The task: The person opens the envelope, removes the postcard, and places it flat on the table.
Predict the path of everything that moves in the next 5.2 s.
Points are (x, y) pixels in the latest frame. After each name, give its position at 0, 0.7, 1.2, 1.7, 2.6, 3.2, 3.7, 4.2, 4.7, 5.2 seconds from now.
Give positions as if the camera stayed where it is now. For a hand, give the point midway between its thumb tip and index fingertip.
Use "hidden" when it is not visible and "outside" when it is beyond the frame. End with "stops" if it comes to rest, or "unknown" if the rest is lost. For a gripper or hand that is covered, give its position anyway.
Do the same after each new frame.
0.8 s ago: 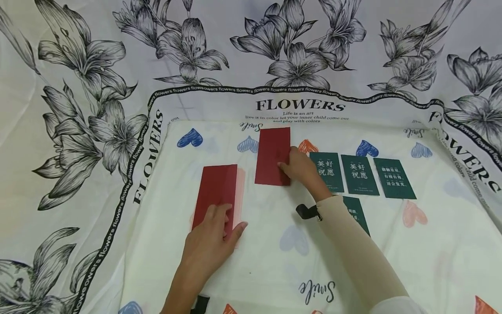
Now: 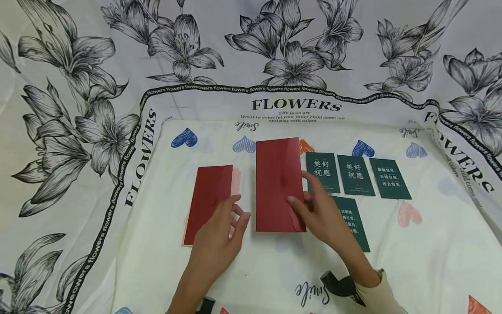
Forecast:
red envelope: (279, 185) (287, 207) (294, 208) (296, 208) (302, 205) (305, 204) (308, 207) (308, 206) (312, 209) (308, 206)
green postcard with white text: hidden hidden hidden hidden hidden hidden hidden hidden (333, 200) (335, 210)
left hand: (240, 208) (263, 206) (276, 214) (277, 216) (271, 212) (273, 213) (279, 218) (276, 215) (278, 216) (273, 216)
right hand: (287, 186) (299, 214) (302, 214) (308, 216) (338, 216) (329, 221) (316, 223) (316, 224) (321, 223) (331, 222)

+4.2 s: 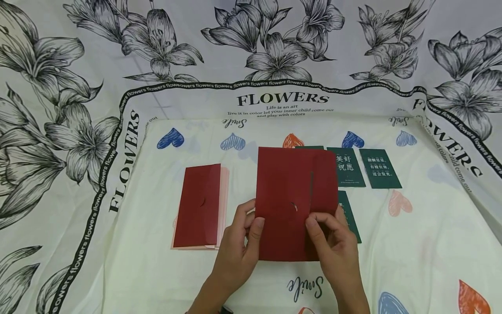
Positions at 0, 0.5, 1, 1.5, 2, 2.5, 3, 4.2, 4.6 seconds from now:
red envelope: (293, 203) (297, 206) (293, 203) (286, 202) (282, 200) (282, 201) (284, 202) (302, 219) (298, 218)
green postcard with white text: hidden (317, 197) (319, 207) (326, 205) (371, 205) (387, 214) (379, 217) (383, 221) (383, 221)
left hand: (260, 214) (262, 216) (258, 215) (251, 212) (245, 211) (245, 211) (246, 212) (271, 226) (280, 225)
right hand: (302, 221) (307, 219) (316, 218) (338, 214) (387, 217) (412, 220) (402, 223) (326, 230) (311, 233)

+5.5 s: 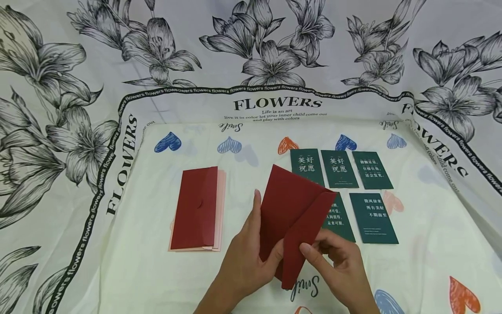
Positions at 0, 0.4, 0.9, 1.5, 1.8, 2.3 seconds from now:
red envelope: (293, 222) (294, 222) (292, 221) (288, 220) (283, 221) (227, 203)
left hand: (268, 219) (268, 218) (272, 218) (272, 223) (269, 225) (211, 202)
right hand: (299, 243) (301, 240) (298, 238) (289, 236) (287, 236) (298, 232)

